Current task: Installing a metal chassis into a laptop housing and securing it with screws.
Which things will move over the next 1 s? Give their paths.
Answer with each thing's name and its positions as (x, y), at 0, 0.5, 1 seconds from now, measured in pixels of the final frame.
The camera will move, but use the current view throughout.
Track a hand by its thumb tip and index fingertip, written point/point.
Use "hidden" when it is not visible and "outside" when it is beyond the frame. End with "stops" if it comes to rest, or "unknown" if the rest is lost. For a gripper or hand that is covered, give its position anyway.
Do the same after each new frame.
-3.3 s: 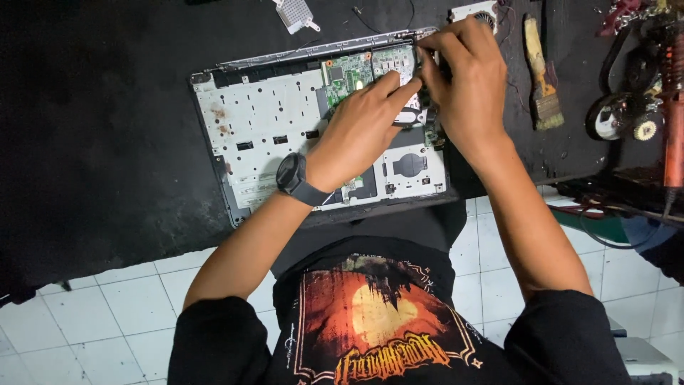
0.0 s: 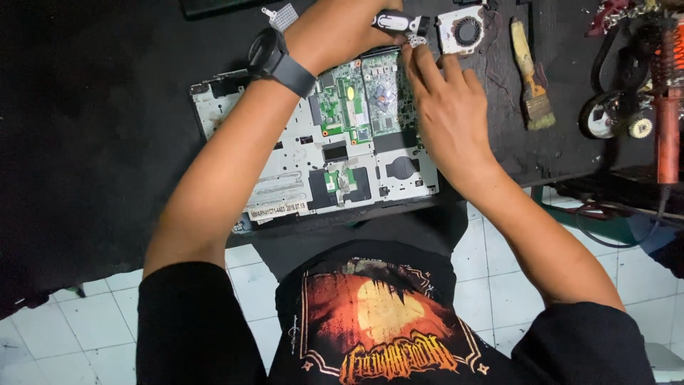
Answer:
black and white screwdriver: (398, 22) (385, 24) (367, 26)
right hand: (432, 84)/(410, 44) (433, 84)/(407, 46) (460, 101)/(443, 60)

